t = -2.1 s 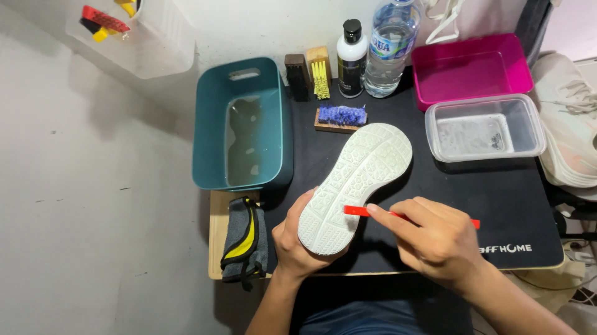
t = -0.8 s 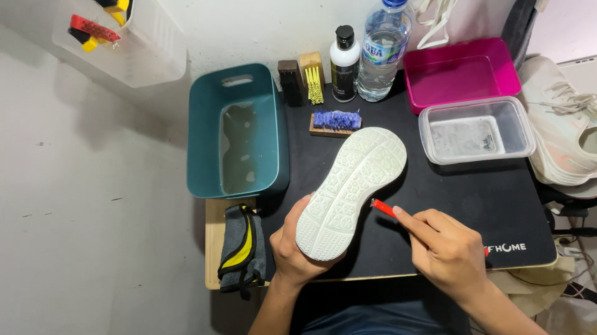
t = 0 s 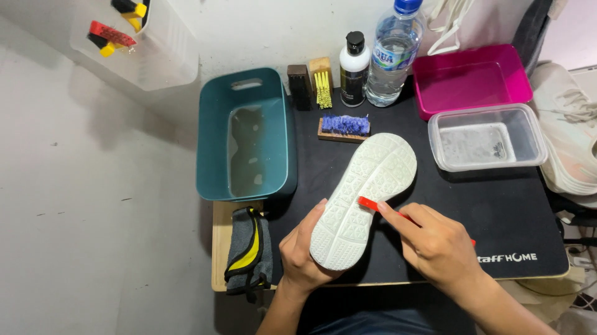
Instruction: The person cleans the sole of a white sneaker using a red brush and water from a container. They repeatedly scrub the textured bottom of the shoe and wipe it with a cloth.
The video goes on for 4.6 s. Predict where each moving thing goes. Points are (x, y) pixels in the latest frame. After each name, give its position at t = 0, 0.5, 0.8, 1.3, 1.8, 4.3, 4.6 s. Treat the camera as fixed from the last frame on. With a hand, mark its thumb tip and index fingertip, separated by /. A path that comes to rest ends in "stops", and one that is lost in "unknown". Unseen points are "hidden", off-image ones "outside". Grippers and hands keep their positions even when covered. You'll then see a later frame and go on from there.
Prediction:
white sneaker: (361, 197) (362, 199) (362, 200) (351, 204) (336, 213) hidden (340, 214)
red long-handled brush: (416, 222) (426, 229) (432, 217) (444, 248) (393, 200) (553, 155) (541, 172)
left hand: (352, 252)/(319, 208) (347, 251)/(320, 208) (348, 255)/(320, 210) (345, 259)/(305, 209) (337, 271)/(294, 219) unknown
right hand: (409, 223)/(381, 205) (422, 224)/(394, 203) (414, 208)/(392, 193) (417, 236)/(409, 227) (350, 212)/(366, 212) (537, 144)/(523, 132) (537, 162)/(535, 146)

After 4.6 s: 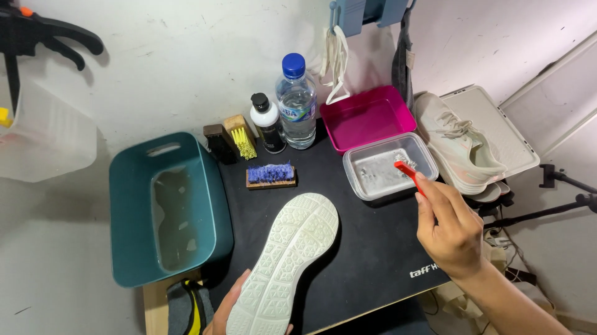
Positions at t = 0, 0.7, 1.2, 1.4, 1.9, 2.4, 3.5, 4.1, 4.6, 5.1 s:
white sneaker: (284, 262) (283, 272) (275, 277) (272, 281) (264, 284) (264, 287) (267, 290) (262, 296) stops
red long-handled brush: (431, 198) (414, 206) (342, 256) (327, 256) (295, 242) (293, 239) (317, 199) (304, 202) (303, 236) (321, 213)
left hand: (258, 288)/(274, 280) (290, 325)/(273, 310) outside/(232, 294) outside/(229, 296) outside/(227, 294) outside/(231, 297) outside/(228, 306) outside/(222, 315) outside/(220, 323) outside/(224, 320)
right hand: (427, 190)/(421, 177) (416, 203)/(408, 189) (329, 259)/(325, 253) (290, 264)/(315, 268) (260, 251)/(287, 256) (257, 254)/(285, 254) (279, 218)/(303, 218) (267, 222)/(292, 221) (270, 246)/(297, 243) (281, 228)/(306, 231)

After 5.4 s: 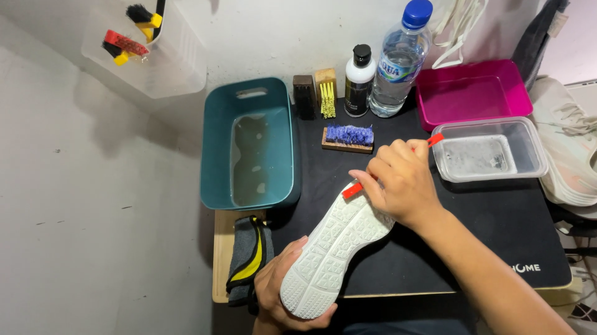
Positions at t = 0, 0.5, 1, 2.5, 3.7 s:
red long-handled brush: (393, 167) (390, 207) (433, 206) (409, 204) (354, 263)
right hand: (350, 173)/(375, 183) (355, 202)/(378, 216) (393, 198)/(411, 220) (367, 201)/(384, 223) (322, 260)/(348, 272)

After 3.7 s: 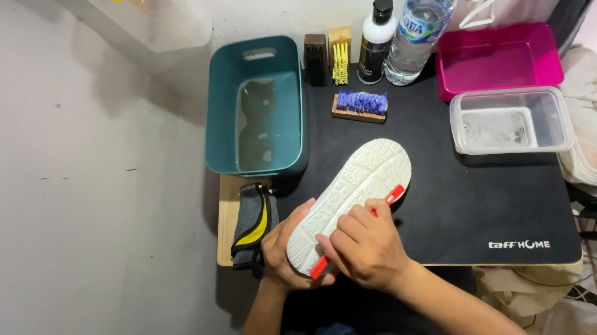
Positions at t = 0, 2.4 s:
white sneaker: (349, 205) (400, 206)
red long-handled brush: (358, 233) (564, 206)
gray and yellow cloth: (255, 226) (212, 305)
left hand: (342, 271)/(303, 210) (181, 323)/(172, 315)
right hand: (327, 227)/(352, 240) outside

